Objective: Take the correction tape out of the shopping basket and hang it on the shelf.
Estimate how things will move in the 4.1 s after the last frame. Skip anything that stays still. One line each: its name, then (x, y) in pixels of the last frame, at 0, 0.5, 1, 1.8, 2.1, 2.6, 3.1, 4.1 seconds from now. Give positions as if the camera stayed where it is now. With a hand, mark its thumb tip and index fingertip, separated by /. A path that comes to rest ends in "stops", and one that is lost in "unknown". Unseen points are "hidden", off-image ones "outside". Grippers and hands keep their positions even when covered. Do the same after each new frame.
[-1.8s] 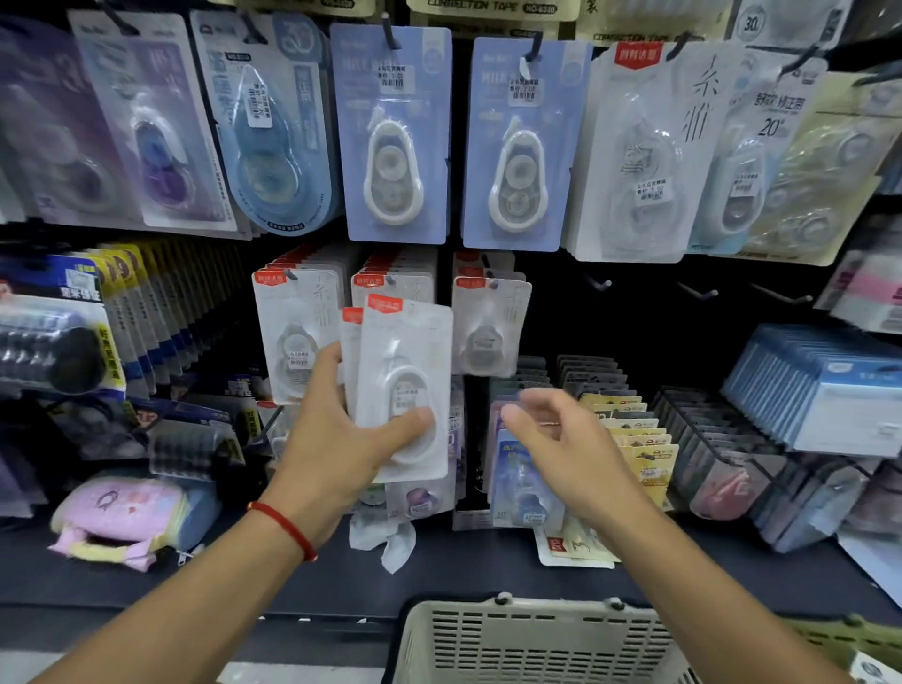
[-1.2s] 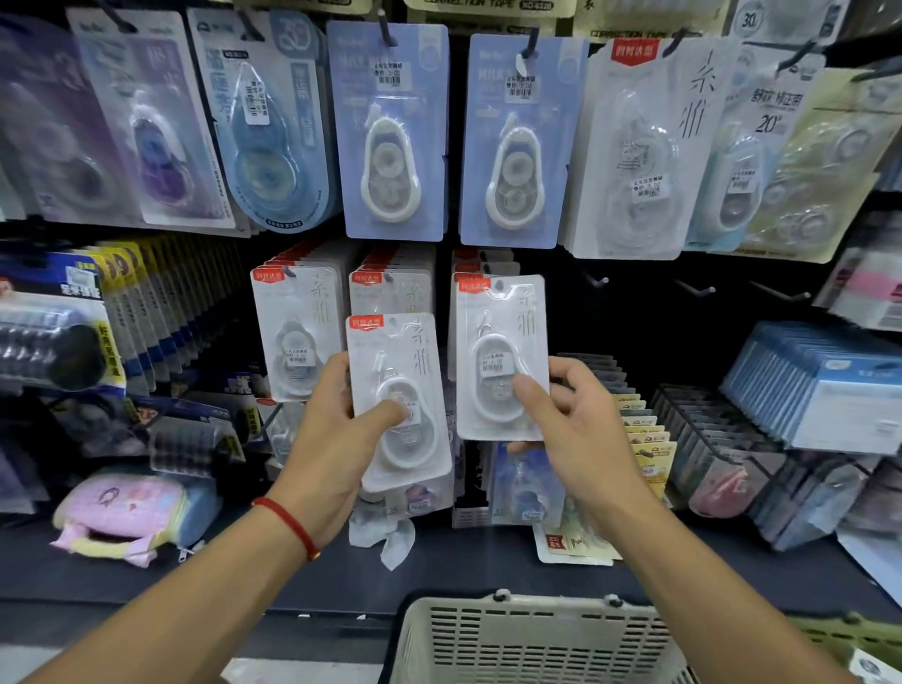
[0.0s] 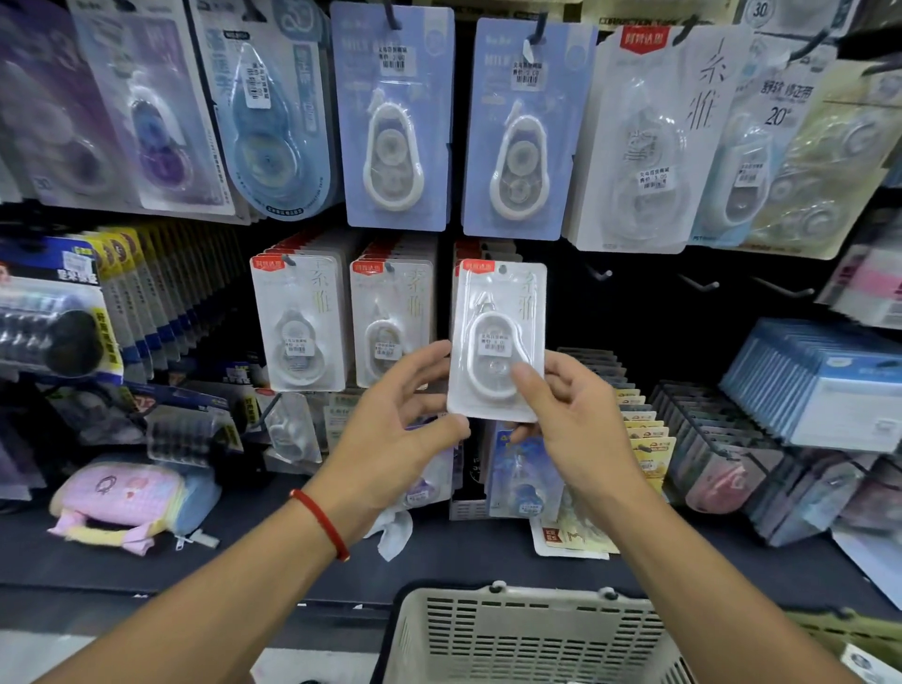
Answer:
white correction tape pack with red label: (498, 340) (487, 326) (478, 300) (483, 346) stops
white correction tape pack with red label: hidden hidden hidden hidden hidden hidden (466, 652) outside
left hand: (463, 430)/(451, 351) (418, 412)/(425, 348) (412, 419)/(421, 345) outside/(421, 662) outside/(412, 672) outside/(503, 638) (451, 656)/(467, 621) outside
right hand: (518, 365)/(510, 357) (497, 403)/(502, 354) (477, 372)/(465, 318) outside outside outside outside/(583, 656) (549, 647)/(541, 664)

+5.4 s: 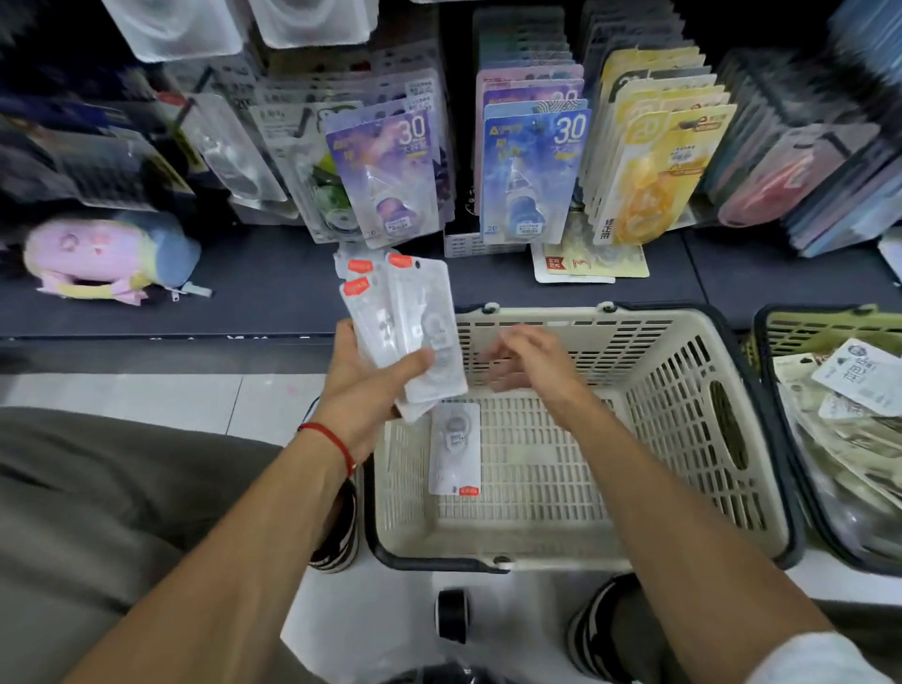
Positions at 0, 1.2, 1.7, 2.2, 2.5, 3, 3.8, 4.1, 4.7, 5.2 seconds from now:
white correction tape pack with red label: (455, 448) (507, 254) outside outside outside hidden hidden hidden hidden hidden
white correction tape pack with red label: (427, 327) (430, 255) outside outside outside outside outside hidden hidden hidden
white correction tape pack with red label: (375, 336) (385, 274) outside outside outside outside outside outside outside outside
white correction tape pack with red label: (369, 276) (380, 205) outside outside outside outside outside outside outside outside
left hand: (433, 358)/(392, 325) (461, 301)/(409, 234) outside outside outside outside outside outside outside outside
right hand: (494, 338)/(482, 355) (510, 266)/(517, 249) outside outside outside outside outside outside outside (457, 2)/outside

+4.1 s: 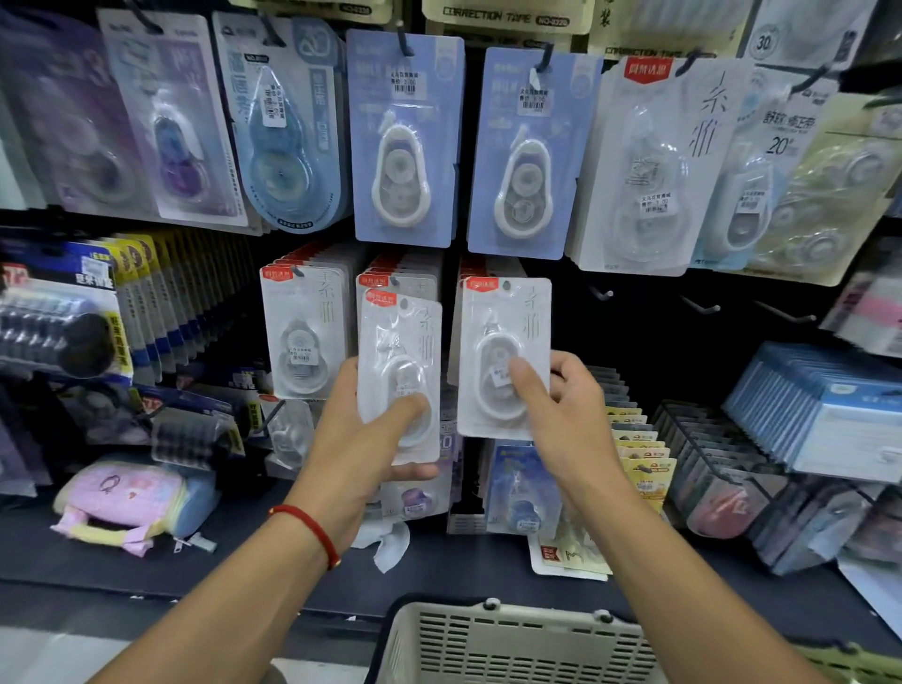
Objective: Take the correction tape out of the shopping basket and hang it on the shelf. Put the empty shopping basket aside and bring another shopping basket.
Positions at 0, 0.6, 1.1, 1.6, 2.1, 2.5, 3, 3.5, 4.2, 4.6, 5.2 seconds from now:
white correction tape pack with red label: (503, 357) (492, 337) (492, 337) hidden hidden hidden hidden hidden hidden hidden hidden
white correction tape pack with red label: (399, 375) (384, 375) (413, 373) (494, 358) (479, 354) stops
beige shopping basket: (519, 649) (519, 649) (519, 649) (519, 649) (519, 649) (519, 649) (519, 649) outside outside outside outside
green shopping basket: (853, 666) (853, 666) (853, 666) (853, 666) (853, 666) (853, 666) (853, 666) (853, 666) outside outside outside
left hand: (421, 395)/(404, 359) (394, 397)/(386, 359) (416, 400)/(404, 368) (461, 422)/(453, 357) (428, 417)/(437, 364) (428, 438)/(426, 374) outside/(452, 605) outside outside outside outside
right hand: (514, 357)/(519, 357) (511, 382)/(536, 355) (491, 405)/(475, 368) (517, 359)/(507, 367) (491, 401)/(498, 348) (508, 437)/(489, 391) (617, 608)/(602, 573) outside outside outside outside

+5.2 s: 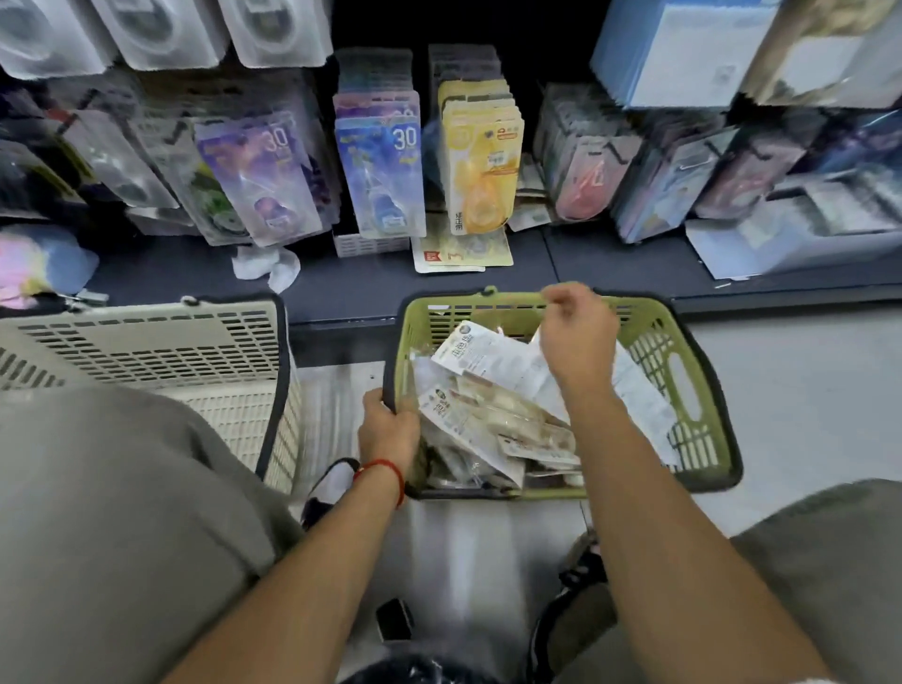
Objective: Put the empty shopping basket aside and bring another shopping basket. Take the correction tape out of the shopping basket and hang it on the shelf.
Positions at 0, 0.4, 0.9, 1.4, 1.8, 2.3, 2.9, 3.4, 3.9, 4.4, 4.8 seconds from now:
green shopping basket: (561, 395) (524, 382) (483, 396) (456, 273) stops
cream 15M correction tape pack: hidden hidden hidden hidden hidden (497, 325) (398, 348) (359, 34) outside outside outside
cream 15M correction tape pack: hidden hidden hidden hidden hidden hidden hidden (306, 135) outside (298, 1) outside
cream 15M correction tape pack: hidden (618, 378) (561, 371) (518, 308) (336, 339) (345, 337) (348, 340) (240, 76) outside outside (290, 40)
left hand: (407, 395)/(395, 392) (422, 359)/(379, 360) (370, 365)/(331, 349) (430, 331)/(404, 317) (337, 325)/(330, 313) (341, 326)/(340, 312) (411, 353)/(381, 334) (337, 131)/(278, 75) outside (325, 8)/outside (297, 15)/outside
right hand: (556, 309)/(540, 301) (655, 366)/(688, 367) (560, 386)/(589, 351) (539, 288)/(532, 294) (458, 437)/(463, 409) (549, 332)/(545, 320) (458, 338)/(462, 338) (411, 121)/(430, 115) outside (388, 16)/(392, 10) outside

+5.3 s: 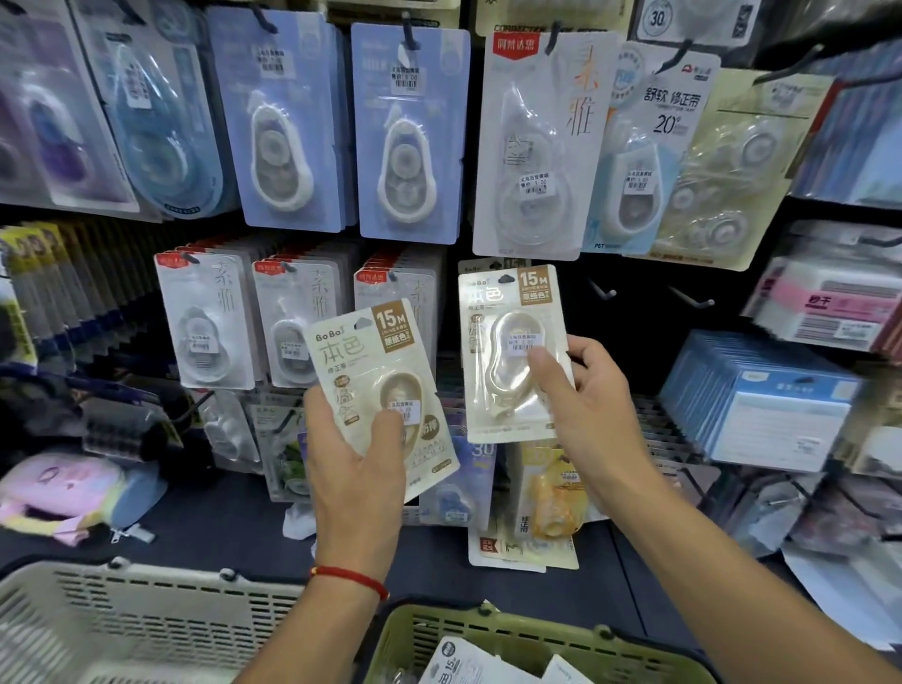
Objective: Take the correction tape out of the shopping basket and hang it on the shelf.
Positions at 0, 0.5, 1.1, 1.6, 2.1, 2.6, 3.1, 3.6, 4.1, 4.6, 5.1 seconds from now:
cream 15M correction tape pack: (516, 353) (492, 301) (492, 301) hidden hidden hidden hidden hidden hidden hidden hidden
cream 15M correction tape pack: (382, 402) (445, 408) (504, 357) (486, 314) (491, 291) (485, 284) stops
cream 15M correction tape pack: hidden hidden hidden hidden outside outside (499, 677) (411, 670) outside (387, 683) (453, 679)
left hand: (384, 408)/(368, 380) (449, 415)/(409, 364) (464, 447)/(448, 377) (436, 430)/(428, 361) (425, 442)/(422, 364) (463, 675)/(493, 638) (413, 667)/(418, 650) outside/(425, 677) outside/(436, 675) outside outside
right hand: (534, 344)/(539, 340) (466, 423)/(472, 411) (514, 369)/(529, 363) (487, 401)/(478, 350) (494, 375)/(484, 323) outside/(561, 672) outside outside outside/(553, 682) outside outside

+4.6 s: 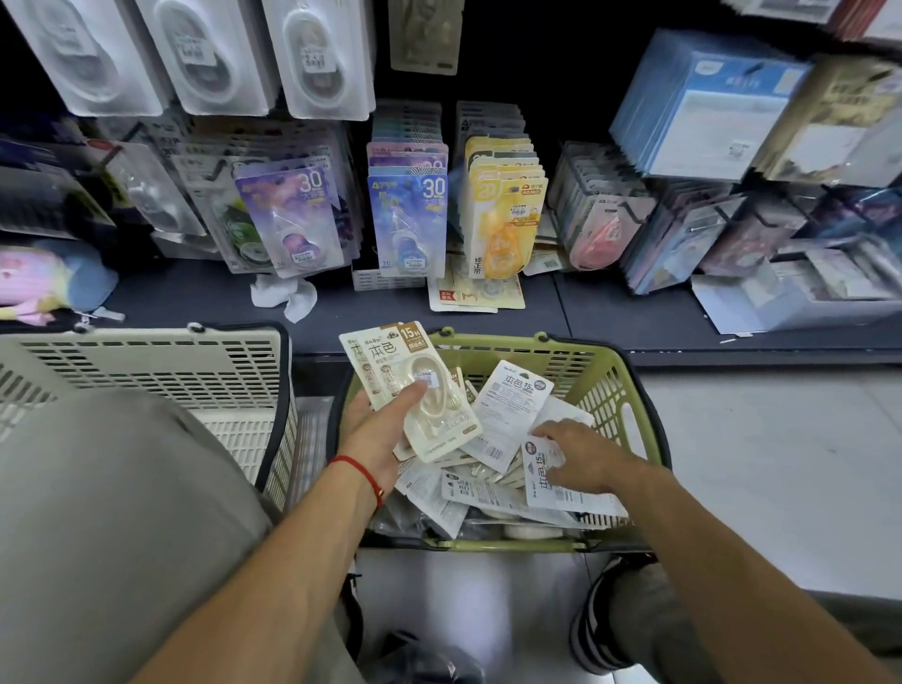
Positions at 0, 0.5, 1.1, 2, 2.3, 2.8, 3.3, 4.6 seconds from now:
cream 15M correction tape pack: (571, 477) (511, 399) (491, 293) outside (445, 17) outside hidden hidden
cream 15M correction tape pack: (420, 391) (464, 401) (435, 283) (337, 52) (310, 44) (406, 37) (451, 19) outside
cream 15M correction tape pack: (369, 378) (422, 367) (390, 269) (270, 76) (221, 64) (314, 89) (317, 98) (442, 45)
left hand: (427, 388)/(414, 371) (475, 401)/(453, 370) (471, 329)/(462, 280) (366, 93)/(326, 60) (333, 76)/(295, 56) (370, 87)/(341, 60) (355, 95)/(322, 66) (408, 126)/(389, 64)
right hand: (550, 477)/(537, 434) (508, 369)/(500, 356) (475, 282)/(479, 279) (464, 44)/(473, 5) (467, 43)/(497, 12) (417, 85)/(434, 85) (458, 47)/(484, 39) (445, 48)/(459, 19)

